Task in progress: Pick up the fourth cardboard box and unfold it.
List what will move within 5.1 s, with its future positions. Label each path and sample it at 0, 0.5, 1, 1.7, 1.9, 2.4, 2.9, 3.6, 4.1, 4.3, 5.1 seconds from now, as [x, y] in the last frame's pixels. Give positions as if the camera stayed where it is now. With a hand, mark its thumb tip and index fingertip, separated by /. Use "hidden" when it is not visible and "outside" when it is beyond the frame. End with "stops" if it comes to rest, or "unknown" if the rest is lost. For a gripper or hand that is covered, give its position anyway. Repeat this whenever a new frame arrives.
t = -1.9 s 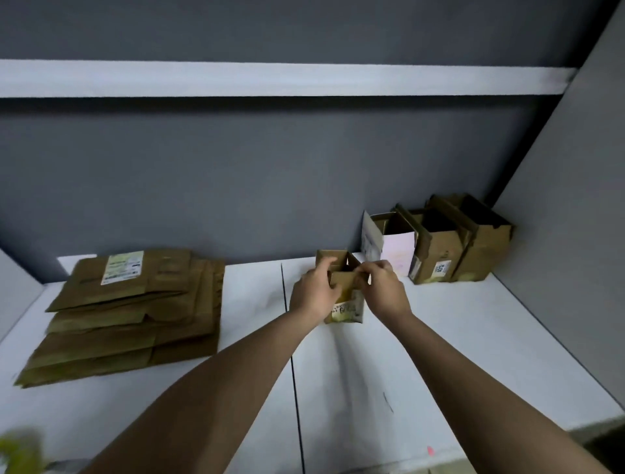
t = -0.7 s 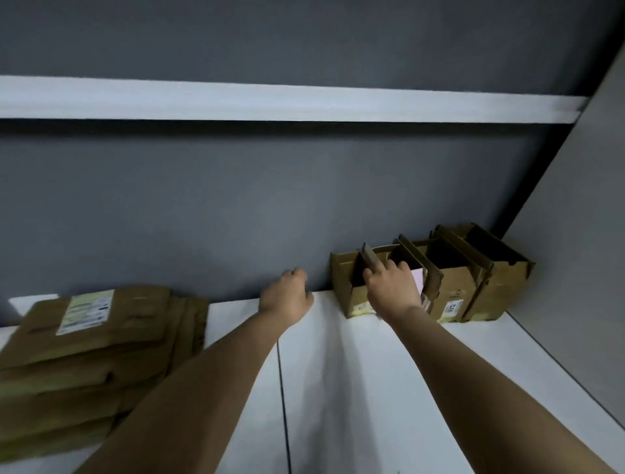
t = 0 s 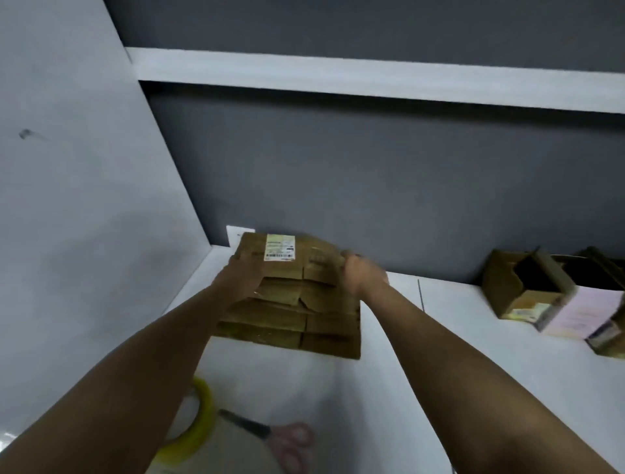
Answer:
brown cardboard box with printed text and shipping label: [291, 259] [283, 258] [357, 286] [447, 396] [443, 410] [425, 473] outside outside outside outside outside
left hand: [276, 247]/[266, 249] [264, 262]/[256, 261] [295, 300]/[295, 270] [404, 398]/[363, 342] [391, 410]/[361, 358] [374, 426]/[354, 394] [374, 444]/[370, 411] [370, 446]/[393, 427] [377, 461]/[383, 407] [373, 453]/[384, 416] [378, 447]/[384, 438]
right hand: [345, 267]/[344, 258] [322, 263]/[322, 261] [436, 326]/[420, 302] [548, 419]/[516, 396] [537, 429]/[526, 411] [490, 463]/[517, 453] [487, 441]/[476, 425] [500, 440]/[471, 402] [494, 441]/[471, 404] [469, 454]/[472, 403] outside/[479, 467]

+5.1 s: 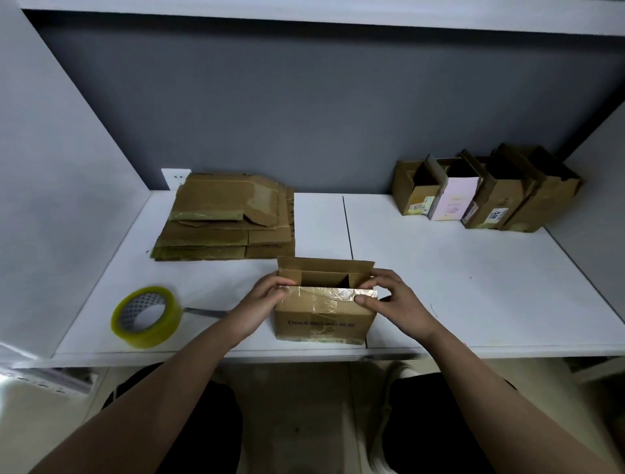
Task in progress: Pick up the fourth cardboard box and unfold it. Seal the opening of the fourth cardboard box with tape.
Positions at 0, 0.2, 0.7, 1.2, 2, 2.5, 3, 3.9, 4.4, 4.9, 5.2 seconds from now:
yellowish roll of packing tape: [146, 317] [146, 317] [146, 317] [146, 317] [146, 317] [146, 317] [138, 319] [268, 268] [287, 268] [290, 271] [276, 271]
left hand: [293, 284]/[300, 283] [290, 292]/[273, 258] [287, 286]/[297, 281] [286, 283]/[299, 280] [294, 288]/[299, 278] [157, 311]/[161, 281] [146, 330]/[161, 300] [276, 278]/[273, 237] [315, 289]/[299, 238] [300, 302]/[293, 248] [297, 311]/[301, 259]
right hand: [355, 298]/[360, 286] [351, 294]/[376, 242] [350, 289]/[350, 286] [357, 286]/[349, 280] [355, 281]/[349, 277] [224, 271]/[219, 268] [192, 298]/[187, 300] [306, 236]/[305, 240] [336, 240]/[331, 242] [335, 247]/[328, 247] [331, 250]/[323, 248]

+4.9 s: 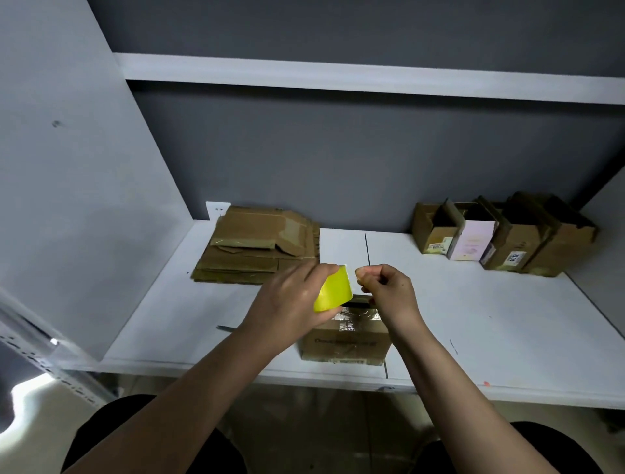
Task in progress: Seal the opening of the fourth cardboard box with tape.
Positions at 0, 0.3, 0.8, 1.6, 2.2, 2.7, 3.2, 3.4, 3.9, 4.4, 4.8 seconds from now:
yellowish roll of packing tape: [324, 289] [313, 289] [293, 291] [296, 299] [297, 297] [312, 286] [318, 286] [319, 286] [330, 290] stops
left hand: [331, 318]/[328, 270] [328, 326]/[335, 279] [318, 302]/[306, 263] [319, 320]/[313, 277] [320, 313]/[305, 273] [331, 287]/[316, 259] [336, 291]/[323, 267] [338, 290]/[325, 266] [354, 297]/[342, 270] stops
right hand: [362, 273]/[356, 272] [358, 275]/[352, 273] [364, 261]/[363, 265] [390, 264]/[393, 269] [405, 273]/[408, 283] [388, 282]/[390, 287] [384, 291]/[385, 294] [387, 289]/[389, 294] [402, 303]/[403, 309] [398, 307]/[400, 313] [394, 311]/[395, 315]

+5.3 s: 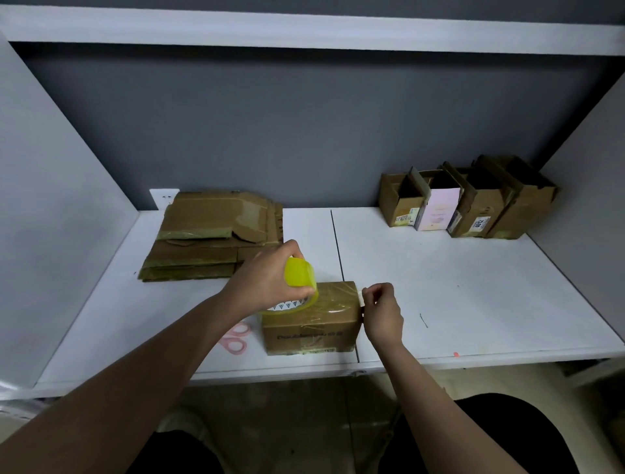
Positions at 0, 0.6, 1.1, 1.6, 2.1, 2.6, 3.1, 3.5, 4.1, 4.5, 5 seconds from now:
yellowish roll of packing tape: [287, 286] [289, 286] [291, 286] [290, 285] [289, 286] [286, 287] [286, 285] [278, 290] [264, 290] stops
left hand: [317, 291]/[303, 258] [319, 291]/[305, 258] [320, 293]/[307, 259] [320, 290]/[305, 259] [320, 291]/[305, 259] [314, 292]/[306, 258] [322, 284]/[313, 246] [308, 291]/[305, 270] [299, 291]/[301, 269] [302, 288]/[301, 267] [290, 289]/[299, 262]
right hand: [369, 291]/[367, 295] [371, 289]/[369, 293] [360, 294]/[360, 299] [341, 298]/[355, 279] [327, 314]/[348, 279] [328, 309]/[347, 280] [315, 326]/[332, 285] [319, 322]/[332, 294] [301, 327]/[323, 294] [290, 338]/[308, 293] [289, 328]/[304, 283]

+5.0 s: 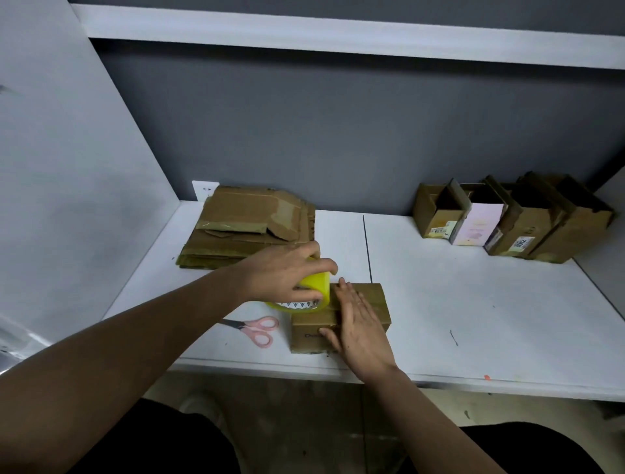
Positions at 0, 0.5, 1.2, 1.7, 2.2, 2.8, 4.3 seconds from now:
brown cardboard box with printed text and shipping label: [339, 318] [340, 318] [339, 318] [340, 318] [339, 317] [364, 311] [362, 308]
yellowish roll of packing tape: [299, 288] [291, 291] [285, 291] [261, 301] [264, 310] [295, 327] [294, 332]
left hand: [325, 289]/[335, 264] [326, 293]/[336, 270] [313, 299]/[330, 278] [286, 310]/[303, 291] [287, 319]/[293, 293] [316, 329]/[312, 293] [321, 337]/[313, 308]
right hand: [318, 328]/[337, 285] [325, 324]/[334, 296] [326, 325]/[335, 300] [327, 325]/[335, 300] [305, 323]/[320, 295] [325, 333]/[328, 296] [321, 311]/[329, 296]

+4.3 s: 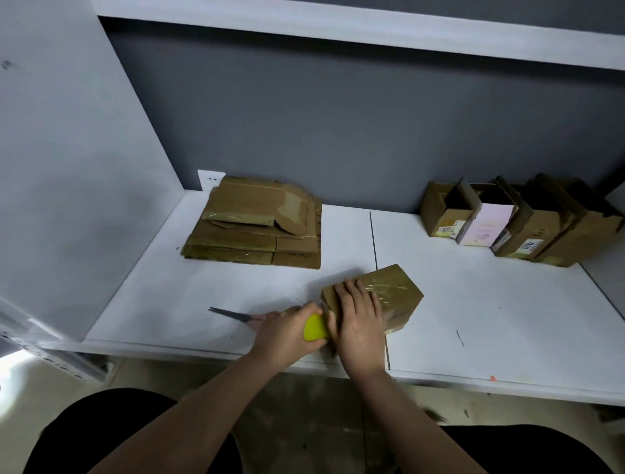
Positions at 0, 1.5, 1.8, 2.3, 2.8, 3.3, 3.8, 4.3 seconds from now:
brown cardboard box with printed text and shipping label: [372, 305] [373, 290] stops
yellowish roll of packing tape: [305, 327] [311, 331] [311, 331] [311, 331] [315, 340] [314, 338] [314, 340] [310, 335]
pink-handled scissors: [252, 319] [252, 319] [247, 317] [331, 297] [383, 357] [390, 358] [369, 337] [363, 331]
left hand: [331, 333]/[322, 304] [222, 304]/[218, 297] [216, 304]/[213, 296] [303, 305]/[299, 304] [333, 310]/[332, 306] [332, 305]/[333, 303] [331, 303]/[334, 303] [328, 300]/[329, 298]
right hand: [331, 307]/[338, 292] [251, 312]/[259, 299] [251, 310]/[258, 303] [323, 324]/[332, 309] [381, 374]/[387, 371] [393, 373]/[396, 374] [367, 346]/[378, 354] [360, 341]/[369, 345]

